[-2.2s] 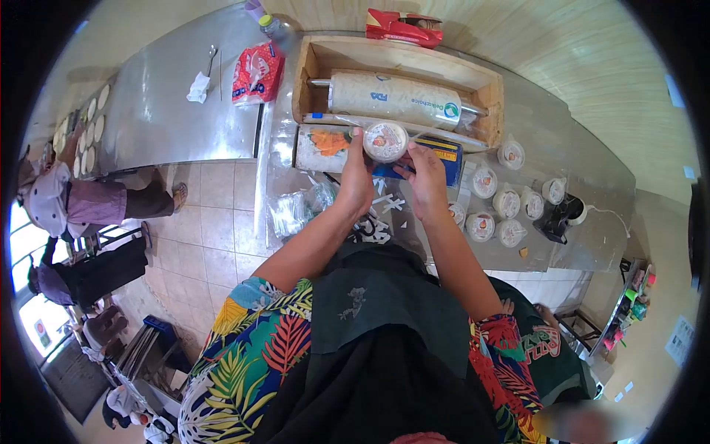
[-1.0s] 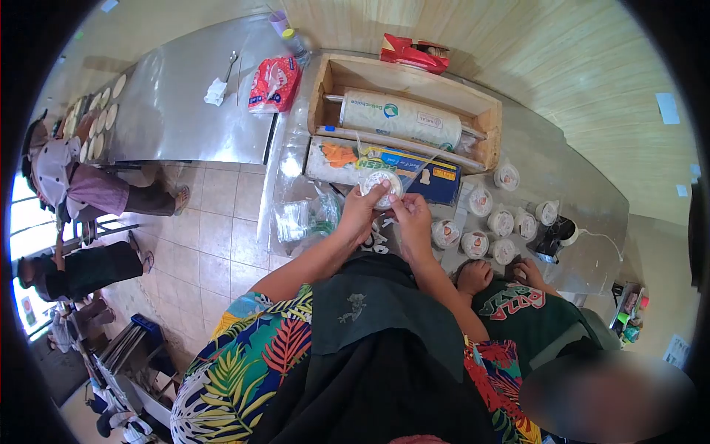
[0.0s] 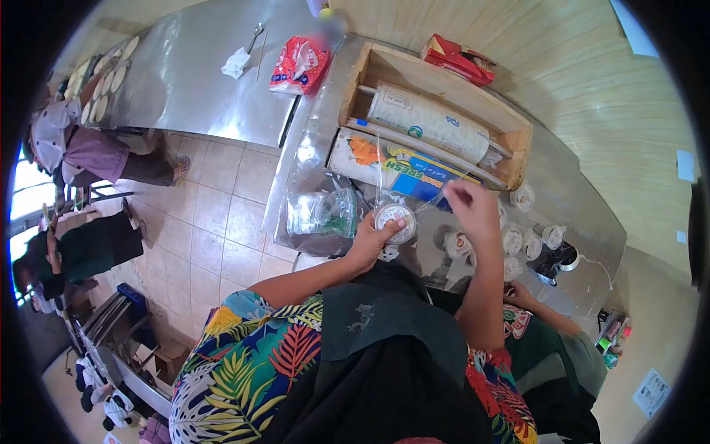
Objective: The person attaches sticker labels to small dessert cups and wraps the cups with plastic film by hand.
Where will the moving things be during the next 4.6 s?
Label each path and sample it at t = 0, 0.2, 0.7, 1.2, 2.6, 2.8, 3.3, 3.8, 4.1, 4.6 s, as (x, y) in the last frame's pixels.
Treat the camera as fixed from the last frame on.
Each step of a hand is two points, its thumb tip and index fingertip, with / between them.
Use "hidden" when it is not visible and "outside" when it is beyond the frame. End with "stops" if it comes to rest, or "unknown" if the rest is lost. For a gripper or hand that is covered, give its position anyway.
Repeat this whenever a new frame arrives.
small dessert cup with labeled lid: (395, 223) (394, 224) (394, 224) (396, 240) (412, 224) (400, 207) (319, 247) (185, 251) (183, 296) (142, 284)
blue sliding film cutter: (362, 122) (362, 123) (442, 152) (502, 181) stops
left hand: (402, 221)/(398, 213) (402, 222)/(399, 215) (400, 223)/(398, 216) (405, 239)/(401, 225) (435, 263)/(430, 196) (438, 251)/(421, 186) (336, 306)/(329, 233) (196, 303)/(156, 264) (180, 357)/(148, 308) (162, 307)/(127, 265)
right hand: (441, 194)/(444, 198) (374, 128)/(375, 126) (423, 146)/(424, 146) (446, 215)/(443, 196) (459, 193)/(415, 186) (436, 195)/(404, 179) (351, 211)/(322, 202) (213, 230)/(195, 215) (198, 254)/(190, 247) (184, 269)/(181, 243)

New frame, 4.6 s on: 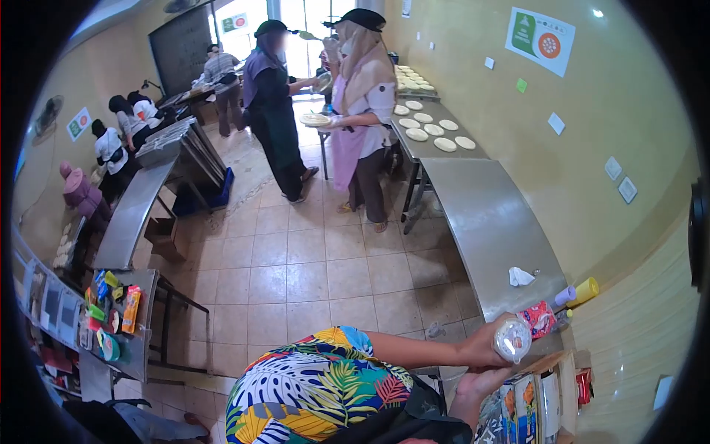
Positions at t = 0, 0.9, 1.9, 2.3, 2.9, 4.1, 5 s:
small dessert cup with labeled lid: (513, 340) (495, 348) (511, 438) outside outside outside outside
small dessert cup with labeled lid: outside outside outside outside hidden outside (533, 425)
left hand: (512, 363)/(520, 324) (503, 375)/(515, 353) outside outside outside outside (489, 410)/(515, 398)
right hand: (514, 360)/(506, 344) (494, 370)/(516, 370) outside outside outside outside (487, 416)/(493, 412)

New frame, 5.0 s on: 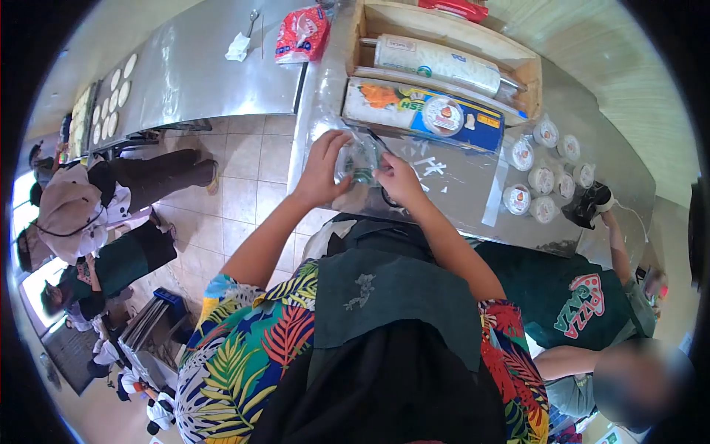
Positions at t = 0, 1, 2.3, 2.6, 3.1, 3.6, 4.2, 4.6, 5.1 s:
roll of plastic film: (437, 64) (437, 64) (437, 64) (437, 64) (437, 64) (450, 64) (454, 66) (442, 65) (442, 65)
left hand: (355, 178)/(354, 137) (346, 185)/(352, 143) (406, 89)/(392, 76) (386, 66)/(373, 51) (380, 60)/(375, 46) (370, 42)/(369, 35) (354, 142)/(358, 137) (357, 141)/(361, 134) (467, 126)/(468, 98)
right hand: (375, 173)/(380, 157) (376, 168)/(376, 157) (492, 109)/(492, 105) (495, 89)/(493, 99) (488, 92)/(488, 96) (537, 87)/(533, 92) (510, 184)/(509, 190) (477, 174)/(474, 177) (482, 173)/(479, 170)

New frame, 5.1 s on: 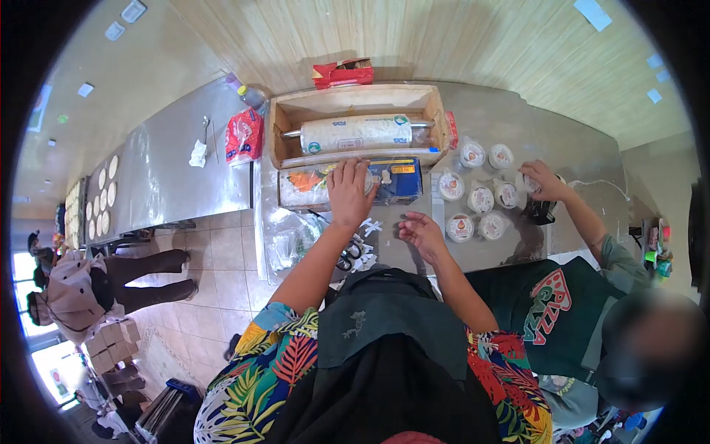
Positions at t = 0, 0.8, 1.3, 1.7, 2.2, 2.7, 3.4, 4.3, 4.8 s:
small dessert cup with labeled lid: (359, 181) (354, 180) (354, 184) (353, 185) (353, 206) (353, 211) (347, 226) (334, 210) (292, 205)
blue sliding film cutter: (434, 150) (434, 150) (434, 150) (432, 148) (431, 151) (384, 152) (287, 161) (287, 161) hidden
left hand: (377, 185)/(367, 162) (373, 186)/(358, 161) (367, 190)/(359, 166) (365, 188)/(355, 165) (364, 212)/(355, 188) (362, 218)/(351, 190) (356, 236)/(345, 206) (360, 238)/(322, 167) (330, 237)/(299, 186)
right hand: (409, 219)/(408, 217) (405, 159)/(404, 153) (432, 174)/(433, 167) (435, 150)/(432, 140) (436, 152)/(434, 150) (383, 153)/(383, 150) (303, 191)/(298, 187) (348, 194)/(328, 188) (349, 244)/(338, 202)

